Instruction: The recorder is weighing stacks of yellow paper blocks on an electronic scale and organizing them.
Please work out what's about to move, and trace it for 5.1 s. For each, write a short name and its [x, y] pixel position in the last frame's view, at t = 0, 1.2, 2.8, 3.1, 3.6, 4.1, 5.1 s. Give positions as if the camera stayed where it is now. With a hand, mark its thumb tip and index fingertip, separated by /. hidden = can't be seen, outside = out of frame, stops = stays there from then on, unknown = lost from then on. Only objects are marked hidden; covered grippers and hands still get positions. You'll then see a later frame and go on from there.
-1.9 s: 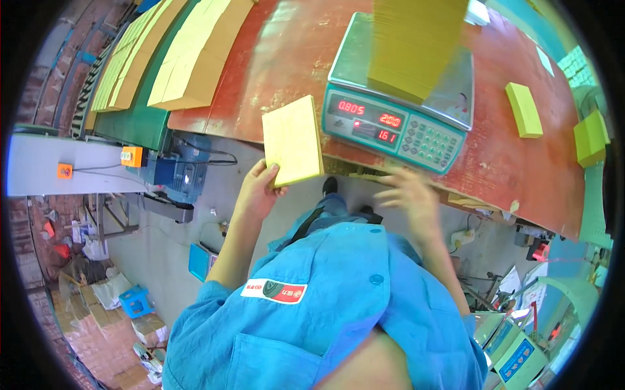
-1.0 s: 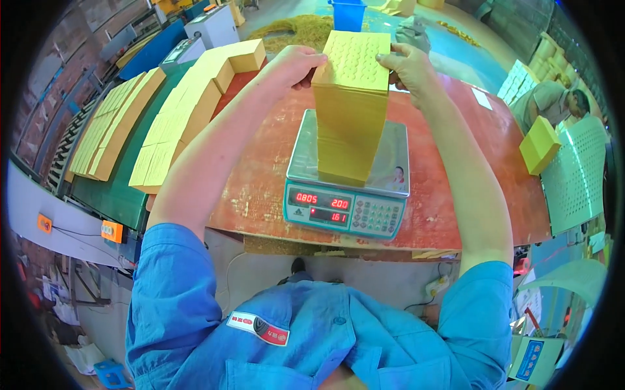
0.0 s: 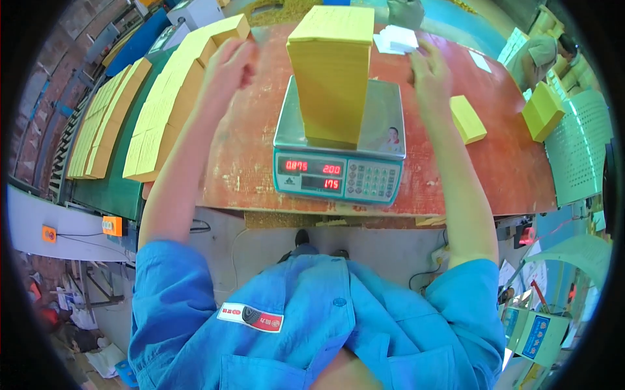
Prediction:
thin yellow paper bundle: hidden hidden hidden hidden [227, 131] [221, 124] [350, 16]
left hand: [252, 49]/[255, 52] [222, 22]/[220, 24] [235, 177]/[233, 155] [231, 167]/[231, 160] [219, 160]/[219, 155] [193, 141]/[204, 135] [318, 13]/[313, 25]
right hand: [414, 58]/[419, 50] [446, 215]/[453, 210] [423, 189]/[429, 176] [425, 188]/[431, 175] [283, 167]/[281, 159] [238, 139]/[242, 127] [375, 17]/[384, 13]

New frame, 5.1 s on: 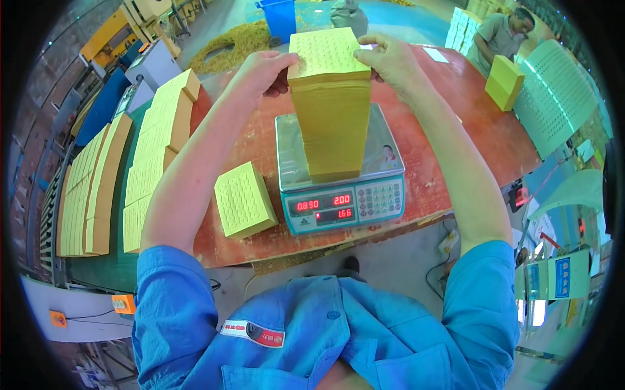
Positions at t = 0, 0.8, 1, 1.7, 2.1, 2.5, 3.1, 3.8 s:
few yellow paper sheets: hidden hidden hidden hidden hidden [237, 195] [235, 211] [317, 41]
left hand: [297, 57]/[294, 70] [183, 114]/[194, 121] [175, 129]/[186, 135] [206, 148]/[213, 152] [249, 231]/[243, 223] [245, 227]/[244, 224] [226, 234]/[223, 223] [285, 36]/[285, 46]
right hand: [354, 52]/[357, 45] [427, 100]/[421, 97] [420, 112]/[414, 110] [401, 99]/[391, 95] [407, 94]/[398, 91] [421, 106]/[404, 97] [259, 215]/[257, 211] [347, 38]/[348, 30]

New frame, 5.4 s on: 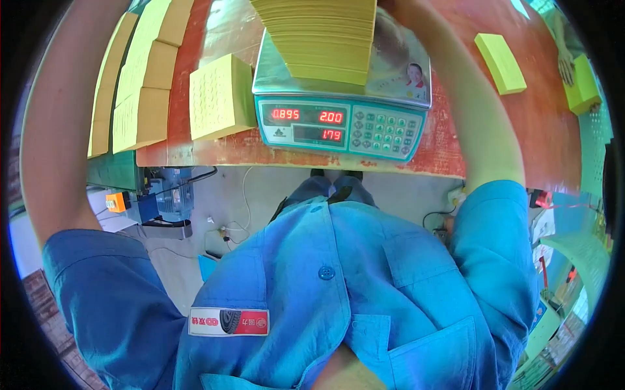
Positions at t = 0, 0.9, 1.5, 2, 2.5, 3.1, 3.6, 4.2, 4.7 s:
tall yellow paper stack: [322, 41] [362, 66] [494, 129] [504, 134] [503, 123] [505, 128] [517, 135] [519, 137] [510, 130]
left hand: outside [255, 24]/[286, 20] [458, 117]/[456, 100] [486, 89]/[477, 95] [486, 93]/[482, 93] [492, 86]/[488, 87] [516, 105]/[507, 100] [507, 112]/[503, 97] [498, 95]/[494, 91]
right hand: outside [450, 146]/[432, 130] [541, 169]/[536, 160] [539, 165]/[535, 151] [523, 177]/[531, 161] [527, 179]/[537, 163] [530, 179]/[537, 167] [532, 181]/[538, 168] [526, 180]/[532, 165]

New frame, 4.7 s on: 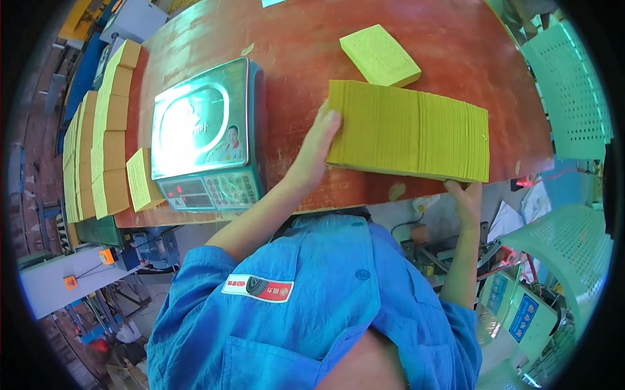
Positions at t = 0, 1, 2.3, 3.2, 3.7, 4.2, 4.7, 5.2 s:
tall yellow paper stack: [408, 132] [417, 144] [495, 47] [541, 49] [540, 44] [524, 37] stops
medium yellow paper block: [145, 179] [145, 179] [145, 179] [145, 179] [145, 179] [145, 179] [161, 174] [176, 236]
left hand: [330, 111]/[347, 101] [345, 103]/[349, 115] outside [537, 25]/[524, 27] [540, 43]/[522, 31] [145, 194]/[147, 189] [143, 171]/[145, 161] [155, 242]/[161, 233]
right hand: [446, 182]/[453, 162] [469, 148]/[457, 147] [498, 99]/[480, 85] [537, 80]/[532, 76] [516, 71]/[518, 70] [491, 47]/[488, 40] [228, 233]/[221, 222] [186, 236]/[191, 229]

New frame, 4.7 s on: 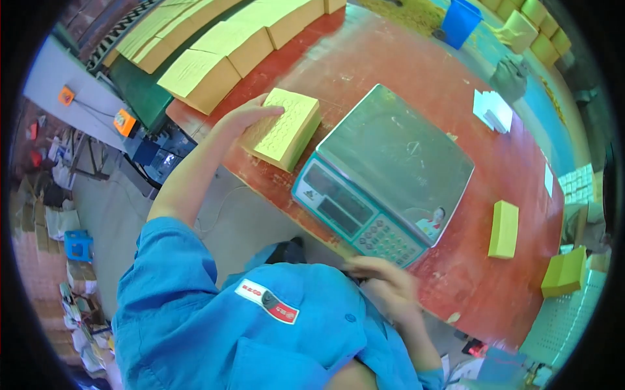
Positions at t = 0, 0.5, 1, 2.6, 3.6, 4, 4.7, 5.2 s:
medium yellow paper block: [282, 128] [240, 194] [391, 170] [495, 168] stops
thick yellow paper block: [208, 87] [208, 87] [208, 87] [212, 84] [401, 123] [415, 137] [384, 171] [384, 171]
thick yellow paper block: [245, 51] [245, 51] [245, 51] [245, 51] [245, 51] [245, 51] [231, 88] [201, 126]
left hand: [284, 111]/[287, 101] [215, 180]/[226, 176] [336, 106]/[360, 113] [212, 78]/[207, 61] [364, 126]/[397, 135] [322, 153]/[335, 181] [235, 116]/[257, 87] [180, 141]/[201, 135]
right hand: [369, 282]/[359, 263] [261, 213]/[260, 205] [451, 222]/[461, 203] [265, 160]/[270, 138] [371, 165]/[408, 125] [404, 193]/[421, 150] [254, 98]/[264, 68] [221, 145]/[241, 130]

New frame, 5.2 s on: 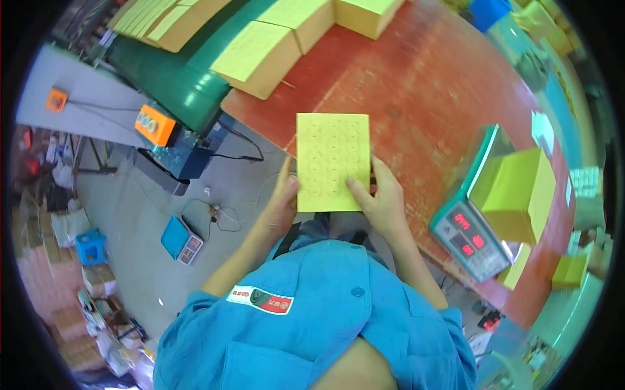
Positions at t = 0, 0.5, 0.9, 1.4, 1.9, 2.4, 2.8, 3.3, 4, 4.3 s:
thick yellow paper block: [333, 162] [412, 194] [577, 227] [569, 223] [555, 206] [546, 224] stops
left hand: [291, 178]/[295, 153] [354, 210]/[355, 165] [575, 176]/[560, 160] [569, 187]/[549, 170] [537, 160]/[528, 155] [348, 121]/[339, 109] [398, 193]/[400, 186] [499, 296]/[503, 292] [503, 281]/[502, 278] [505, 279]/[503, 277]
right hand: [353, 183]/[367, 159] [436, 238]/[447, 205] [577, 210]/[563, 194] [563, 202]/[549, 193] [550, 197]/[533, 180] [524, 282]/[521, 271] [516, 301]/[516, 294] [490, 319]/[491, 313] [473, 321]/[475, 316] [482, 320]/[483, 314]

